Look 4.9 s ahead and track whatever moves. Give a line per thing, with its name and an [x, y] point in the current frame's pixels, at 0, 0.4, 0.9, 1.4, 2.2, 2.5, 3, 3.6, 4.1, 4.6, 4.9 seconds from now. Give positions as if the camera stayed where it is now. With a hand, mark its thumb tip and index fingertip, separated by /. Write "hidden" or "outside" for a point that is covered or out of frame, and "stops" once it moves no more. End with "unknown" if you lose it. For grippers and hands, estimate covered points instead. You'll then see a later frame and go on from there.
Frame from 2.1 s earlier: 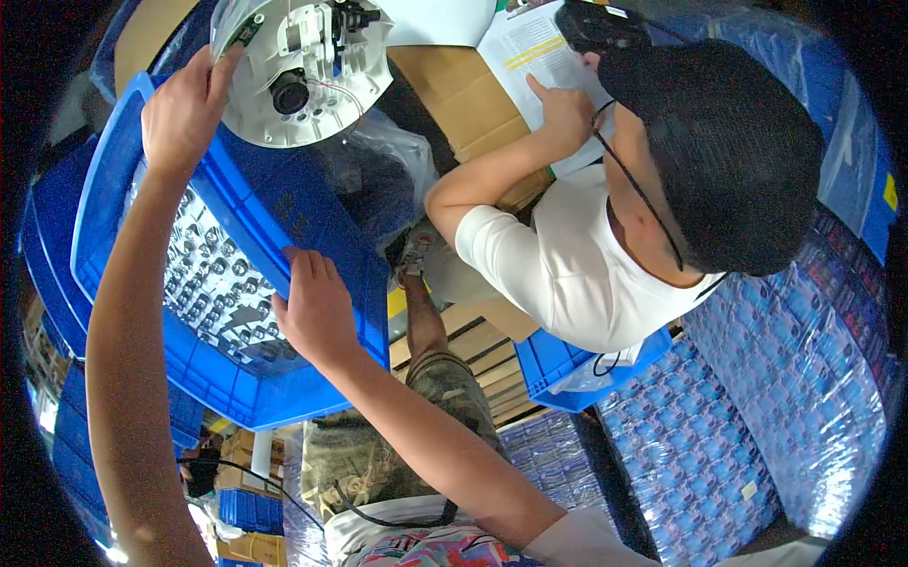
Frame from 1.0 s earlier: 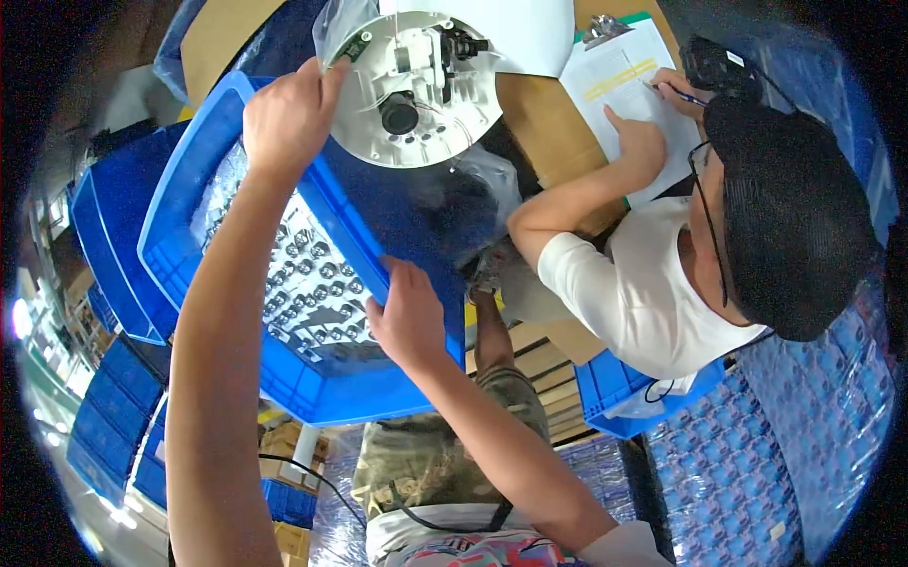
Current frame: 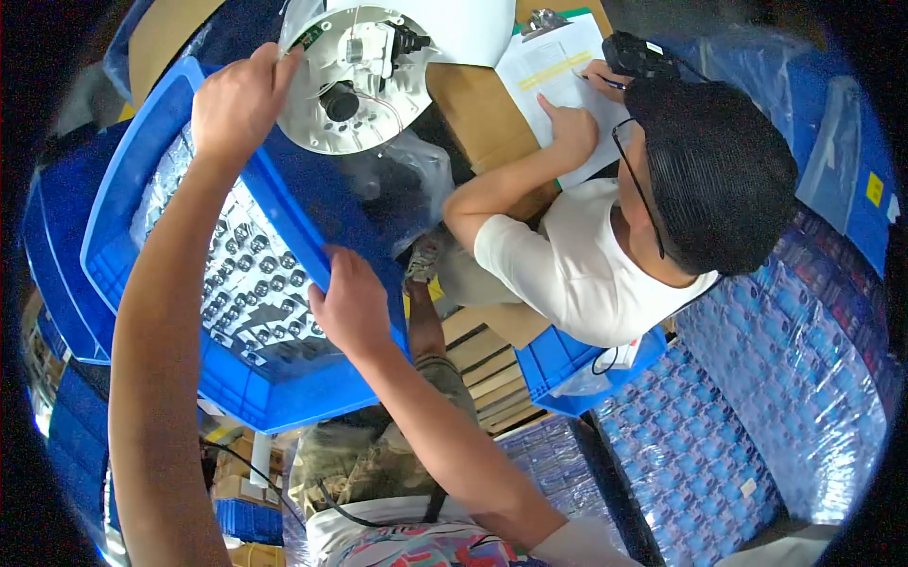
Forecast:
left hand: [296, 55]/[266, 72] [294, 55]/[262, 72] [289, 57]/[260, 75] [285, 58]/[255, 77] [280, 59]/[254, 73] [280, 59]/[249, 76] stops

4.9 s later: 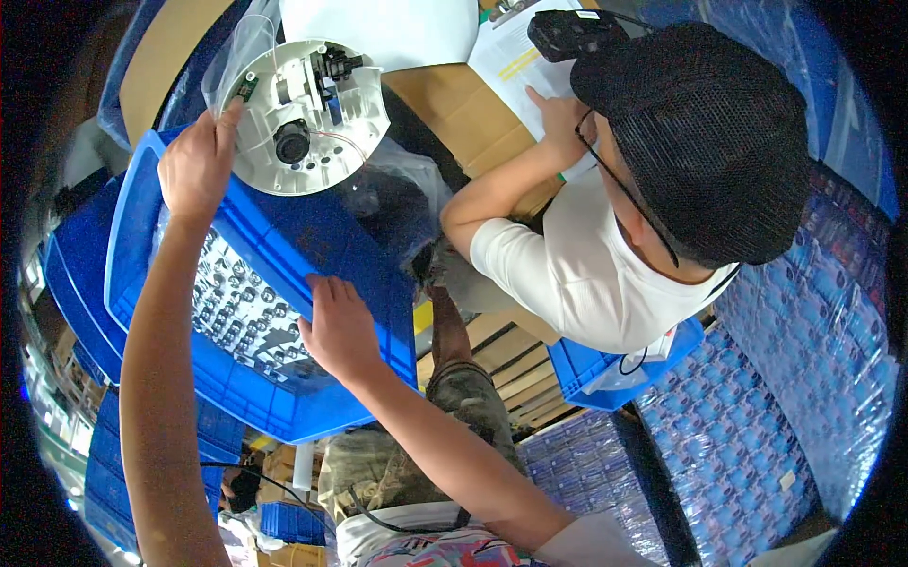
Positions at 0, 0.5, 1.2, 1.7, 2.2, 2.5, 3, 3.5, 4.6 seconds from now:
round white plastic housing with electronics and clear bag: [305, 118] [301, 119] [301, 119] [302, 114] [302, 110] [299, 115] [293, 112] [290, 115] [269, 111]
left hand: [234, 108]/[216, 131] [233, 106]/[215, 131] [235, 106]/[213, 130] [233, 101]/[212, 127] [235, 99]/[213, 121] [229, 102]/[208, 125] [250, 109]/[224, 126] [252, 103]/[220, 123] [213, 103]/[193, 106]
right hand: [304, 318]/[314, 280] [304, 319]/[314, 280] [303, 319]/[313, 279] [310, 324]/[321, 282] [458, 384]/[479, 360] [443, 382]/[471, 358] [452, 381]/[469, 360] [441, 390]/[462, 366] [453, 372]/[458, 366]

